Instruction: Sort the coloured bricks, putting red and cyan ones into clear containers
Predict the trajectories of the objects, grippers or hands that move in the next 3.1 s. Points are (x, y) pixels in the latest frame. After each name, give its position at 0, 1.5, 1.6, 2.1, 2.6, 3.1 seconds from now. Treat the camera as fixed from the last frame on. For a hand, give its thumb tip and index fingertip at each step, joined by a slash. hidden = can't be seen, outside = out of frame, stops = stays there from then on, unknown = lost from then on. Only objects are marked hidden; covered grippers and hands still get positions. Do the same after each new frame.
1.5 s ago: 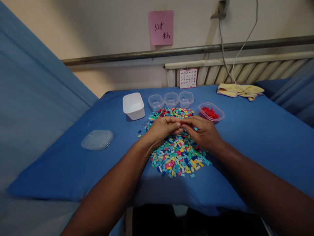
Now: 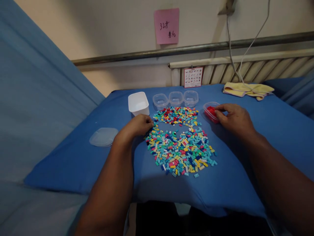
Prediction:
pile of mixed coloured bricks: (181, 144) (180, 141) (180, 142) (177, 144) (179, 140) (177, 135)
left hand: (153, 127)/(152, 129) (174, 121)/(173, 115) (174, 122)/(174, 116) (167, 125)/(170, 118) (172, 139)/(172, 128) (179, 172)/(178, 145)
right hand: (216, 112)/(214, 111) (176, 120)/(179, 113) (174, 122)/(177, 114) (176, 131)/(175, 119) (185, 146)/(181, 128) (187, 171)/(181, 144)

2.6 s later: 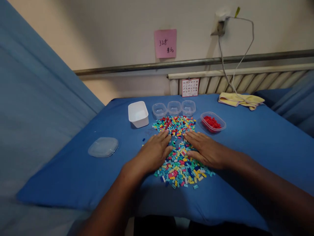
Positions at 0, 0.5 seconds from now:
left hand: (172, 149)/(172, 138) (179, 184)/(178, 156)
right hand: (185, 156)/(181, 138) (187, 182)/(181, 154)

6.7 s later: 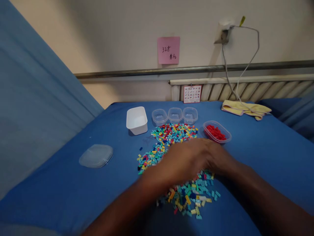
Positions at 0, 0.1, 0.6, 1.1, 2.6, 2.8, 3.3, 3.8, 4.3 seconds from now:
small red brick: hidden hidden hidden hidden hidden (176, 138) (189, 144) hidden hidden
left hand: (190, 143)/(190, 147) (173, 133)/(175, 136) (153, 136)/(156, 136) (152, 141)/(158, 142) (162, 136)/(164, 136) (177, 139)/(175, 136) (194, 144)/(192, 148) (162, 132)/(165, 132) (164, 136)/(167, 135)
right hand: (191, 154)/(186, 148) (191, 152)/(185, 146) (188, 159)/(181, 153) (188, 160)/(182, 155) (186, 161)/(181, 156) (188, 154)/(183, 147) (194, 148)/(187, 145) (220, 129)/(219, 129) (194, 149)/(186, 141)

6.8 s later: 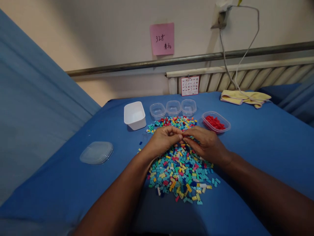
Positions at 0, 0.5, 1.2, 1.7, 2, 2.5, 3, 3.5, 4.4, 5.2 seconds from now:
left hand: (184, 137)/(183, 137) (164, 128)/(167, 126) (162, 135)/(171, 133) (160, 134)/(168, 134) (164, 128)/(164, 129) (170, 130)/(172, 130) (172, 132)/(172, 137) (184, 133)/(181, 130) (186, 136)/(186, 134) (186, 137)/(188, 137)

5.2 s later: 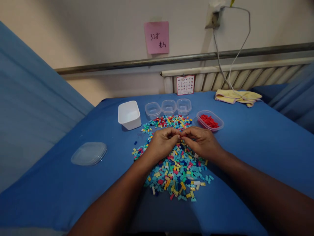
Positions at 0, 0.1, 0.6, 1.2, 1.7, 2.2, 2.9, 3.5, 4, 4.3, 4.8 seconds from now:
clear container of red bricks: (210, 121) (210, 121) (210, 121) (209, 119) (218, 117) stops
pile of mixed coloured bricks: (175, 161) (175, 161) (175, 161) (175, 161) (175, 161) (171, 161) (172, 161) (173, 159) (175, 157) (174, 157) (171, 153)
small red brick: (180, 135) (181, 135) (208, 116) hidden hidden hidden hidden hidden hidden hidden hidden
left hand: (180, 136)/(183, 137) (181, 137)/(183, 137) (164, 123)/(165, 123) (153, 121)/(154, 121) (153, 123)/(155, 121) (156, 128)/(160, 122) (153, 127)/(158, 121) (175, 145)/(174, 131) (178, 142)/(173, 128) (186, 150)/(183, 133) (198, 165)/(196, 146)
right hand: (183, 137)/(181, 138) (183, 138)/(181, 139) (211, 117)/(207, 116) (205, 125)/(207, 114) (188, 129)/(184, 117) (163, 133)/(160, 125) (169, 140)/(169, 126) (177, 159)/(174, 138) (187, 153)/(183, 135) (189, 147)/(184, 135) (196, 126)/(190, 121)

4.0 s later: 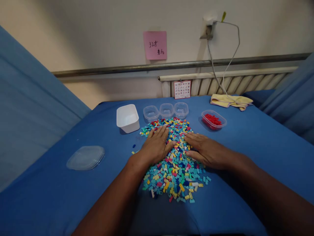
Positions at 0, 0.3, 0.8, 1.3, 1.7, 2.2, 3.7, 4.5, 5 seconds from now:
left hand: (177, 144)/(171, 131) (184, 153)/(181, 136) (196, 167)/(193, 148) (159, 125)/(161, 124) (155, 129)/(157, 127) (163, 140)/(166, 141) (151, 124)/(152, 125) (152, 134)/(156, 132) (149, 135)/(151, 133)
right hand: (185, 155)/(181, 138) (187, 149)/(182, 137) (193, 129)/(187, 124) (191, 131)/(186, 128) (190, 132)/(187, 131) (191, 132)/(186, 132) (214, 118)/(211, 117) (190, 144)/(186, 143) (191, 143)/(187, 144)

